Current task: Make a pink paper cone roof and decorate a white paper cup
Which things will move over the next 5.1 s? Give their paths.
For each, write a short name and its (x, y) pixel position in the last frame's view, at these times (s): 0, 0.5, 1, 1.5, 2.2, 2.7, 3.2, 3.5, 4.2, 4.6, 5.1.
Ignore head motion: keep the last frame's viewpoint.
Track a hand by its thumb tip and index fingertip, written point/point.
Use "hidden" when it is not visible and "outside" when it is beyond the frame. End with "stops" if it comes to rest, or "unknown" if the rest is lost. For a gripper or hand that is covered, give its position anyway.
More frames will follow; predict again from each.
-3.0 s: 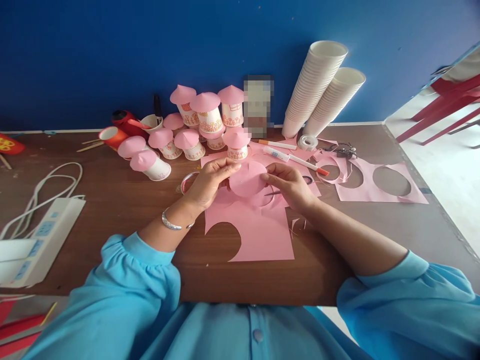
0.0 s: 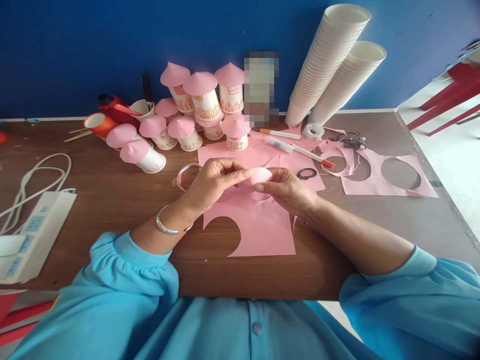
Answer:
pink paper cone: (257, 179) (257, 177) (254, 171) (259, 166) (260, 172) (253, 178) (252, 175) (253, 176) (253, 180) stops
left hand: (255, 171)/(248, 182) (250, 169)/(244, 178) (245, 159)/(240, 171) (249, 163)/(249, 169) (252, 168)/(253, 175) (255, 176)/(248, 181) (255, 175)/(243, 182) (255, 175)/(242, 183) (251, 173)/(247, 183) (253, 177)/(247, 188) (249, 170)/(243, 181)
right hand: (253, 187)/(249, 184) (257, 180)/(251, 177) (264, 174)/(256, 172) (260, 172)/(263, 149) (266, 164)/(269, 170) (261, 173)/(265, 176) (262, 176)/(267, 180) (263, 178)/(268, 181) (258, 180)/(260, 177) (253, 186)/(258, 182) (258, 181)/(263, 183)

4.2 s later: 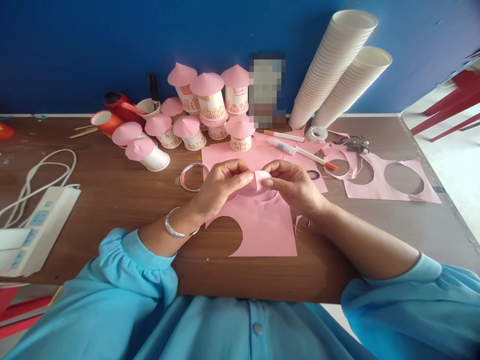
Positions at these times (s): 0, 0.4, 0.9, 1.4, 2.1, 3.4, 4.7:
pink paper cone: (257, 180) (256, 183) (254, 181) (254, 178) (262, 189) (258, 177) (258, 183)
left hand: (256, 173)/(251, 183) (257, 177)/(251, 188) (253, 170)/(247, 181) (251, 167)/(247, 173) (265, 177)/(253, 188) (259, 180)/(253, 182) (264, 189)/(249, 188)
right hand: (262, 180)/(264, 177) (257, 186)/(262, 182) (262, 182)/(267, 183) (266, 173)/(271, 176) (262, 174)/(269, 177) (269, 168)/(270, 158) (266, 172)/(271, 183)

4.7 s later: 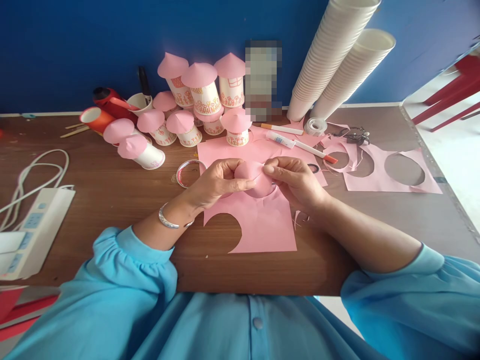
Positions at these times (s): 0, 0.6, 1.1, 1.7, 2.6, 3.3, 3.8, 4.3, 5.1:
pink paper cone: (255, 178) (254, 184) (253, 186) (253, 188) (253, 181) (254, 180) (257, 183) (258, 184) (247, 173)
black-handled scissors: (313, 168) (313, 168) (313, 168) (313, 168) (313, 168) (313, 168) (313, 168) (313, 168) (291, 180)
left hand: (261, 185)/(246, 184) (263, 188)/(245, 186) (260, 180)/(244, 187) (261, 180)/(248, 189) (254, 173)/(249, 166) (237, 158)/(236, 136) (259, 180)/(247, 184) (259, 181)/(247, 184) (252, 167)/(232, 174)
right hand: (263, 167)/(269, 178) (259, 172)/(265, 182) (257, 174)/(265, 184) (253, 177)/(261, 187) (260, 171)/(265, 180) (262, 169)/(268, 179) (257, 172)/(263, 185) (254, 175)/(262, 185) (309, 180)/(297, 177)

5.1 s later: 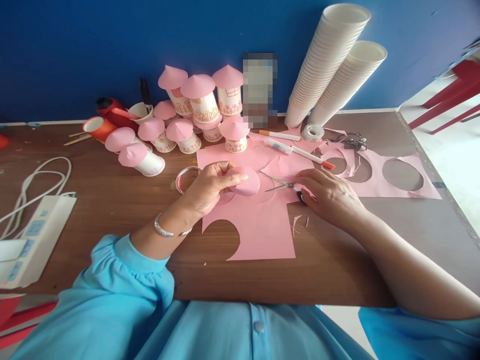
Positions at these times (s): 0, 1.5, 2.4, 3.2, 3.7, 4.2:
pink paper cone: (245, 181) (251, 192) stops
black-handled scissors: (289, 186) (286, 196) (280, 205) stops
left hand: (250, 175)/(230, 181) (259, 189)/(241, 191) (256, 191)/(247, 191) stops
right hand: (307, 187)/(295, 183) (293, 208)/(286, 193) (289, 222)/(268, 206) (285, 219)/(277, 217) stops

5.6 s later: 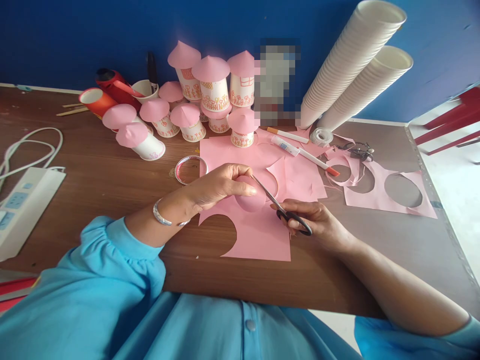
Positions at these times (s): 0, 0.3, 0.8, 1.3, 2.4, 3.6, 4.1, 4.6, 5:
pink paper cone: (251, 196) (250, 196) (254, 192) (258, 181) (262, 187) (261, 184) (264, 186) (259, 190) (263, 182)
black-handled scissors: (281, 208) (280, 208) (290, 201) (302, 197) (295, 204) (307, 179) (331, 188) stops
left hand: (259, 193)/(244, 190) (259, 193)/(245, 190) (261, 188)/(239, 185) (265, 176)/(241, 179) (266, 181)/(246, 184) (266, 178)/(250, 181) (272, 183)/(252, 186) (267, 182)/(265, 182) (251, 154)/(243, 172)
right hand: (286, 221)/(273, 218) (285, 221)/(274, 218) (292, 213)/(278, 202) (292, 208)/(291, 192) (287, 215)/(280, 202) (315, 189)/(310, 175) (315, 187)/(309, 180) (265, 184)/(270, 190) (282, 173)/(280, 184)

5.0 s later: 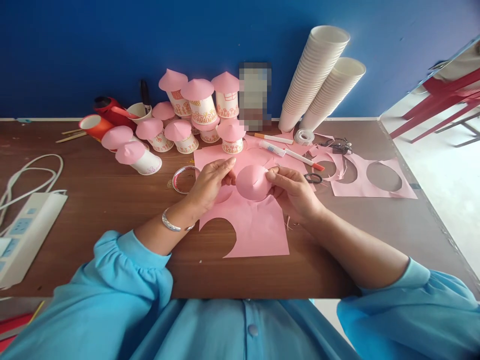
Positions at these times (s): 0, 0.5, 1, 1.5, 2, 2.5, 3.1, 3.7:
pink paper cone: (253, 182) (253, 184) (252, 191) (252, 194) (252, 196) (252, 187) stops
left hand: (239, 159)/(235, 175) (255, 180)/(252, 184) (254, 194)/(240, 195) (256, 189)/(249, 194) (253, 199)/(242, 200) (250, 174)/(241, 184) (254, 182)/(246, 189) (252, 178)/(244, 187)
right hand: (267, 172)/(269, 182) (263, 176)/(266, 184) (255, 184)/(255, 186) (254, 185)/(264, 196) (251, 188)/(260, 199) (261, 177)/(264, 191) (254, 194)/(257, 197) (254, 192)/(254, 194)

